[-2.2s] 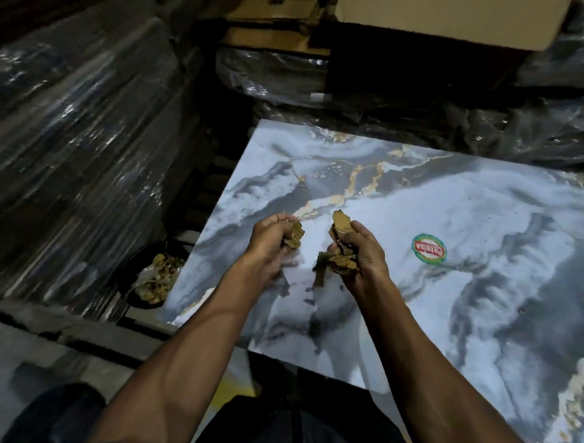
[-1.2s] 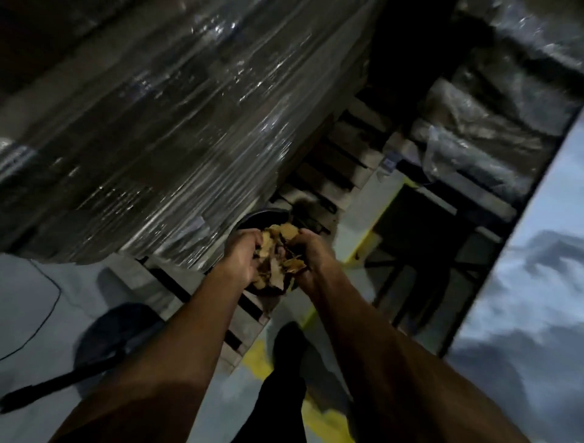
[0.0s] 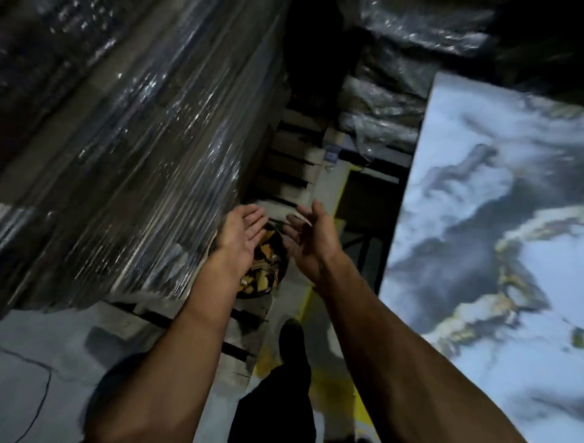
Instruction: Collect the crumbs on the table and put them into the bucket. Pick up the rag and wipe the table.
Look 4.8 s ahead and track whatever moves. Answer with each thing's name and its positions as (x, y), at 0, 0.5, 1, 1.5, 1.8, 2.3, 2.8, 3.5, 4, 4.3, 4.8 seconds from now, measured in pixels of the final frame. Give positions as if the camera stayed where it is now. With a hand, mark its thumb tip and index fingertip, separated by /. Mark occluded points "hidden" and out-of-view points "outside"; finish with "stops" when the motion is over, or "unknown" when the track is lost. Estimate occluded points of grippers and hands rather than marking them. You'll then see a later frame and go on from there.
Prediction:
left hand: (253, 209)/(263, 205) outside outside outside outside outside outside unknown
right hand: (316, 200)/(292, 207) outside outside outside outside outside outside unknown

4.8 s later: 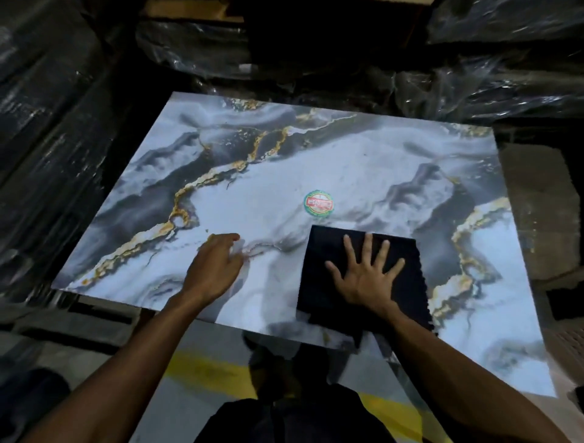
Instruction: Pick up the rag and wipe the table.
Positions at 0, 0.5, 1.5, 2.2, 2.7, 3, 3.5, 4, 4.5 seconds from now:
black rag: (363, 281) (407, 323) (279, 304) (298, 274) (499, 290) (438, 373) (448, 337) (439, 292) (475, 169)
left hand: (239, 251)/(237, 237) (179, 228)/(174, 228) (205, 221)/(194, 207) (271, 226)/(262, 209) (286, 230)/(266, 213) (289, 240)/(268, 210) (281, 229)/(267, 212) (310, 212)/(297, 185) (321, 181)/(304, 186)
right hand: (329, 261)/(347, 237) (372, 301)/(391, 283) (235, 295)/(258, 268) (252, 264)/(265, 234) (474, 235)/(501, 238) (416, 318)/(442, 321) (423, 281)/(449, 276) (412, 240)/(440, 239) (443, 136)/(463, 132)

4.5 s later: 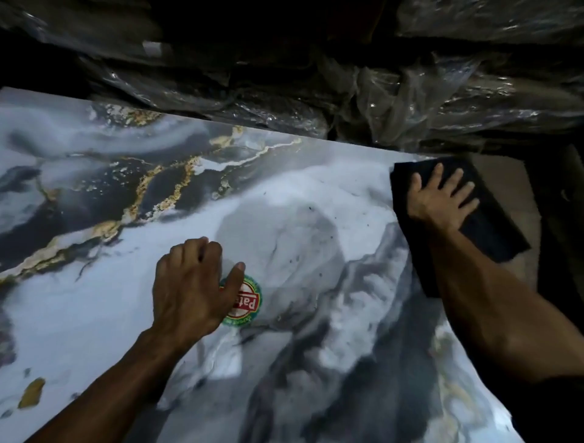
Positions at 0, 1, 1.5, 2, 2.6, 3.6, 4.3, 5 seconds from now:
black rag: (454, 222) (214, 280) (104, 368) (70, 377) (56, 442) outside outside outside
left hand: (238, 265)/(213, 268) (70, 277)/(85, 272) outside outside outside outside outside outside
right hand: (416, 178)/(441, 170) (148, 268)/(176, 231) (49, 332)/(103, 295) (11, 333)/(74, 297) outside/(64, 347) outside outside outside/(139, 393)

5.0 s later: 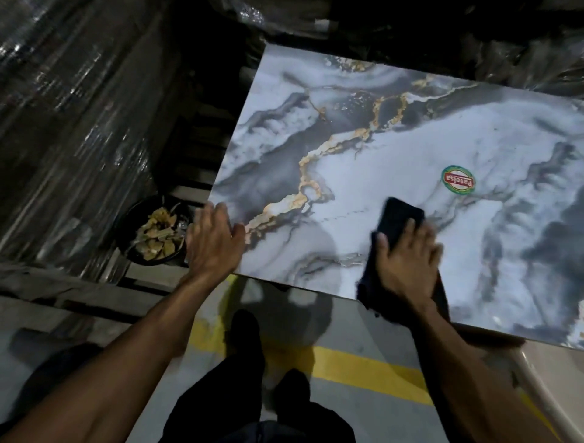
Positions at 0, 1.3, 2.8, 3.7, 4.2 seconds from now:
black rag: (401, 265) (272, 158) (345, 183) (277, 115) (289, 236)
left hand: (240, 224)/(225, 216) (232, 126)/(230, 144) (249, 116)/(242, 131) (247, 106)/(241, 122) (267, 152)/(262, 150)
right hand: (384, 235)/(416, 224) (248, 133)/(262, 113) (321, 165)/(328, 158) (246, 97)/(248, 82) (251, 229)/(247, 213)

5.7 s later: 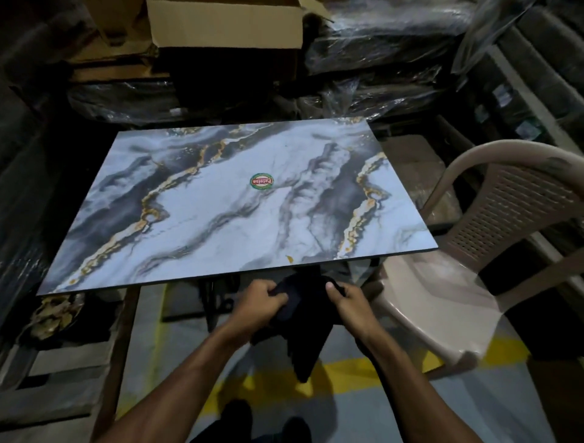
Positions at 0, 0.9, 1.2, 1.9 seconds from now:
black rag: (306, 312) (432, 295) (449, 302) (444, 298)
left hand: (285, 296)/(280, 305) (418, 309)/(424, 308) (450, 301)/(456, 298) (433, 300)/(427, 293)
right hand: (323, 280)/(319, 301) (460, 267)/(457, 257) (461, 299)/(460, 291) (451, 308)/(458, 301)

